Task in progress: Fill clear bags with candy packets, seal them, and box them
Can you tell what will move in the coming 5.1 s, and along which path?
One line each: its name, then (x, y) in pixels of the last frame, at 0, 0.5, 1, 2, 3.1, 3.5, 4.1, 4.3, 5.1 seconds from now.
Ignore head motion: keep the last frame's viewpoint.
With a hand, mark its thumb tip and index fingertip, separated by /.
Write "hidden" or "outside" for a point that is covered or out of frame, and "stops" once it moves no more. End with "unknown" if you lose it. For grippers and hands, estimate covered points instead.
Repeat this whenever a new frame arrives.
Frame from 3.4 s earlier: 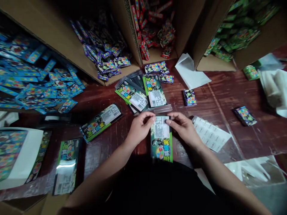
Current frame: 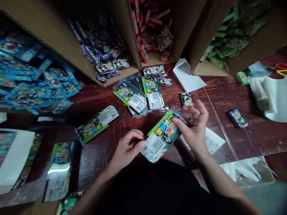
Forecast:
clear bag with green printed card: (162, 136) (161, 144) (163, 147) (167, 149) (59, 173) (55, 159) stops
clear bag with green printed card: (98, 124) (98, 124) (98, 124) (98, 124) (97, 127) (111, 141) (155, 143) (157, 146) (160, 149)
left hand: (148, 140)/(145, 137) (156, 138)/(153, 126) (157, 129)/(158, 127) (168, 137)/(166, 134) (29, 158)/(34, 146) (85, 139)/(86, 129) (154, 141)/(144, 116) (154, 130)/(150, 120) (156, 120)/(155, 122)
right hand: (173, 120)/(193, 102) (171, 131)/(181, 112) (172, 133)/(183, 109) (187, 131)/(187, 118) (106, 139)/(97, 116) (123, 142)/(96, 129) (164, 129)/(163, 117) (167, 130)/(164, 120) (166, 119)/(167, 123)

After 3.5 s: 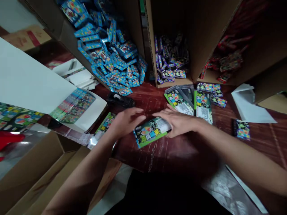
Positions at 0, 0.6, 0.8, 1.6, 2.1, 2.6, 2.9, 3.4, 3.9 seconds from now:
clear bag with green printed card: (152, 131) (195, 153) (196, 157) (202, 161) (222, 171) (218, 174) (217, 174) (226, 173) (223, 170)
white sticker sheet: (283, 179) (283, 179) (283, 179) (283, 179) (277, 175) outside (283, 180) outside outside
left hand: (145, 119)/(145, 112) (200, 150)/(191, 123) (201, 140)/(196, 129) (207, 131)/(203, 132) (251, 156)/(245, 153) (254, 164)/(247, 162) (254, 164)/(248, 162) (256, 160)/(252, 157) (246, 155)/(241, 150)
right hand: (167, 136)/(152, 116) (214, 144)/(213, 132) (216, 146)/(213, 135) (222, 135)/(218, 139) (271, 155)/(262, 149) (280, 164)/(276, 164) (265, 166)/(275, 152) outside/(285, 156) (255, 158)/(272, 138)

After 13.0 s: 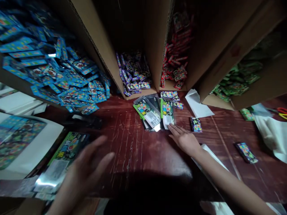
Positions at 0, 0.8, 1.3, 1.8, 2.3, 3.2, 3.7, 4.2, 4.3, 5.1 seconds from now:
clear bag with green printed card: (168, 113) (158, 129) (150, 143) (155, 167) (146, 145) (138, 134) stops
clear bag with green printed card: hidden (164, 118) (164, 118) (164, 118) (164, 118) (167, 101) (172, 103) stops
white sticker sheet: (213, 158) (213, 158) (213, 158) (213, 158) hidden hidden (210, 154) (232, 158) stops
blue candy packet: hidden hidden hidden hidden hidden hidden (134, 116) (171, 145) (170, 144) (169, 140)
purple candy packet: hidden hidden hidden hidden hidden (161, 121) (185, 138) (184, 142) (188, 141) (175, 145)
right hand: (172, 136)/(169, 127) (170, 145)/(168, 145) (159, 143)/(159, 125) (167, 163)/(165, 163) (147, 138)/(148, 141) (158, 110)/(161, 112) (212, 165)/(220, 151) (183, 145)/(185, 130) (190, 148)/(190, 131) (227, 112)/(238, 98)

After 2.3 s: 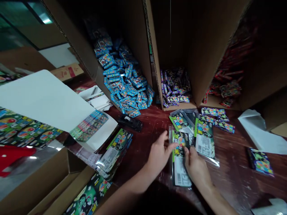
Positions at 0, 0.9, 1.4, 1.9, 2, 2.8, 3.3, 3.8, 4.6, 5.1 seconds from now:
clear bag with green printed card: (181, 158) (174, 143) stops
clear bag with green printed card: (205, 137) (213, 116) (218, 120) stops
blue candy packet: hidden hidden (174, 125) (213, 170) (212, 168) (211, 164) (211, 164) (211, 164) hidden hidden
purple candy packet: hidden (202, 137) (237, 169) (235, 174) (243, 175) (219, 173) (219, 173) (219, 173) hidden hidden
red candy packet: hidden hidden hidden hidden hidden hidden (228, 93) (263, 112) outside outside
right hand: (185, 151)/(184, 155) (202, 124)/(204, 127) outside (236, 178)/(238, 158) (250, 187)/(251, 162) outside outside outside outside outside

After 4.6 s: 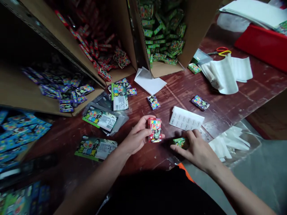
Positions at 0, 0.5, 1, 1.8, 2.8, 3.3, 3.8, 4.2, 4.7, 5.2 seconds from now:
clear bag with green printed card: (96, 148) (96, 148) (96, 148) (109, 165) (116, 159) (117, 160) (119, 157) (123, 155) stops
blue candy packet: hidden hidden hidden (136, 139) (137, 149) hidden hidden hidden hidden hidden
purple candy packet: hidden hidden (150, 133) (147, 127) (152, 150) (147, 146) hidden hidden hidden hidden
red candy packet: (155, 130) (164, 134) (158, 133) hidden hidden (147, 146) (141, 148) (143, 144) (141, 145) hidden
green candy packet: (180, 143) (182, 137) (170, 132) (158, 132) hidden hidden hidden (153, 141) (149, 142) (143, 141)
left hand: (155, 132)/(155, 119) (156, 133)/(175, 126) (152, 151)/(149, 118) (117, 171)/(112, 149) (124, 166)/(122, 144) (125, 166)/(125, 144) (127, 164)/(126, 142) (131, 163)/(128, 141) (131, 162)/(129, 140) (131, 160)/(128, 138)
right hand: (174, 145)/(180, 136) (183, 142)/(189, 127) (169, 145)/(168, 122) (140, 149)/(131, 139) (147, 160)/(138, 146) (145, 157)/(136, 142) (143, 159)/(133, 142) (154, 152)/(143, 135) (157, 152)/(144, 132) (153, 145)/(140, 132)

